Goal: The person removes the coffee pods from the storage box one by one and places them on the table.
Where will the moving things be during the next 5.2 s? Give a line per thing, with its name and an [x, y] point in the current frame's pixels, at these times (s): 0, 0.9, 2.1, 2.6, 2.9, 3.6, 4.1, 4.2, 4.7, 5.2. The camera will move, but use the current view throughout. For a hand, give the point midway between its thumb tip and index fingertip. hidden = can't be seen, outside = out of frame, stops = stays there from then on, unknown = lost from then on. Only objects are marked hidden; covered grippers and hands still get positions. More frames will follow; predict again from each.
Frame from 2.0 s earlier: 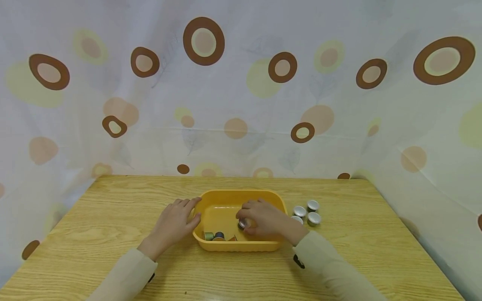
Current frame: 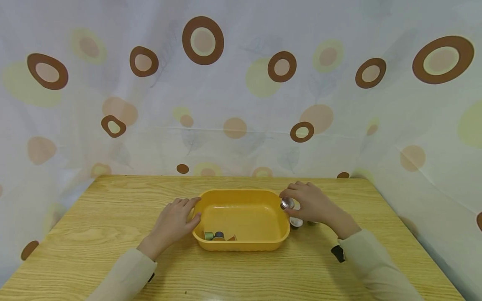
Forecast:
dark coffee pod with silver lid: [287, 204] [313, 213] [330, 215] stops
right hand: [286, 202] [311, 211] [327, 215] [326, 215] [326, 215] [325, 214] [324, 211] [323, 210] [313, 206] [298, 206]

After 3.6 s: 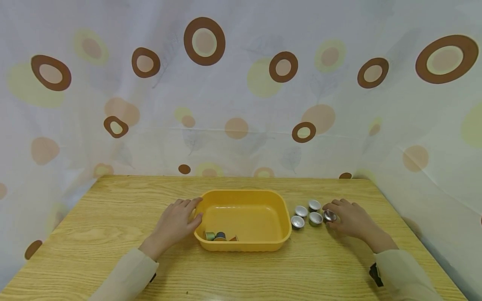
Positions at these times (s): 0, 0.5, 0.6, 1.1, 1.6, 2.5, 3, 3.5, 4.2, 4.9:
right hand: [327, 215] [326, 212] [325, 211] [314, 207] [300, 206] [269, 209] [254, 217] [247, 224] [243, 230] [240, 232]

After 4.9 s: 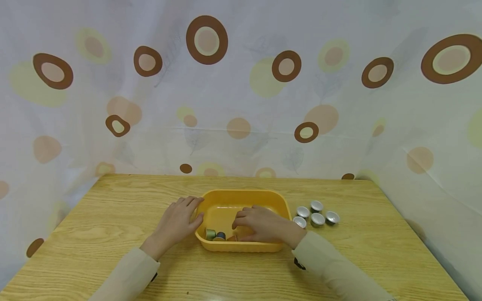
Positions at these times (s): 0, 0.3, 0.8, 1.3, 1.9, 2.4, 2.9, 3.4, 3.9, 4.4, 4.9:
orange coffee pod with silver lid: [233, 239] [233, 239] [232, 238] [233, 238] [235, 237] [240, 231] [246, 226] [255, 219] [267, 211] [281, 206] [297, 205]
right hand: [241, 232] [240, 232] [240, 234] [240, 234] [241, 233] [243, 231] [248, 226] [257, 218] [269, 212] [281, 207] [296, 206]

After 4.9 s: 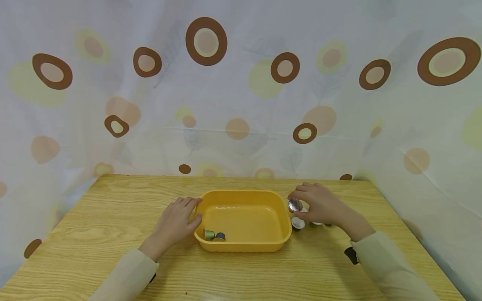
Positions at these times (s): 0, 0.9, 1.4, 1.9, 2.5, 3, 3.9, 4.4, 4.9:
orange coffee pod with silver lid: [295, 206] [310, 220] [312, 227] [312, 230] stops
right hand: [294, 206] [310, 220] [311, 227] [312, 232] [312, 232] [313, 233] [312, 232] [309, 224] [298, 215]

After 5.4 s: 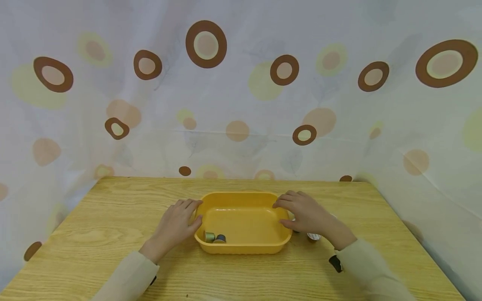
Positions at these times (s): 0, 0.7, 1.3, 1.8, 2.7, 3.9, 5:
right hand: [281, 212] [257, 216] [244, 223] [233, 228] [228, 234] stops

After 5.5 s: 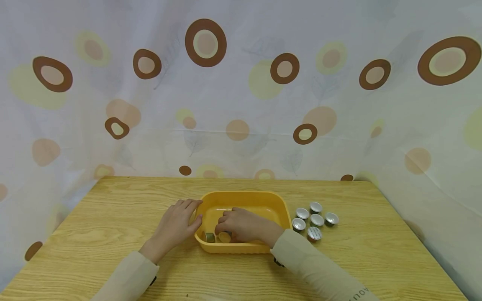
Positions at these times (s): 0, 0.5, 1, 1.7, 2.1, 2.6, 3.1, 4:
dark blue coffee pod with silver lid: [224, 237] [227, 236] [230, 233] [235, 226] [240, 222] [250, 217] [262, 211] [287, 204]
right hand: [230, 234] [232, 234] [234, 232] [239, 227] [242, 221] [252, 217] [264, 212] [286, 203]

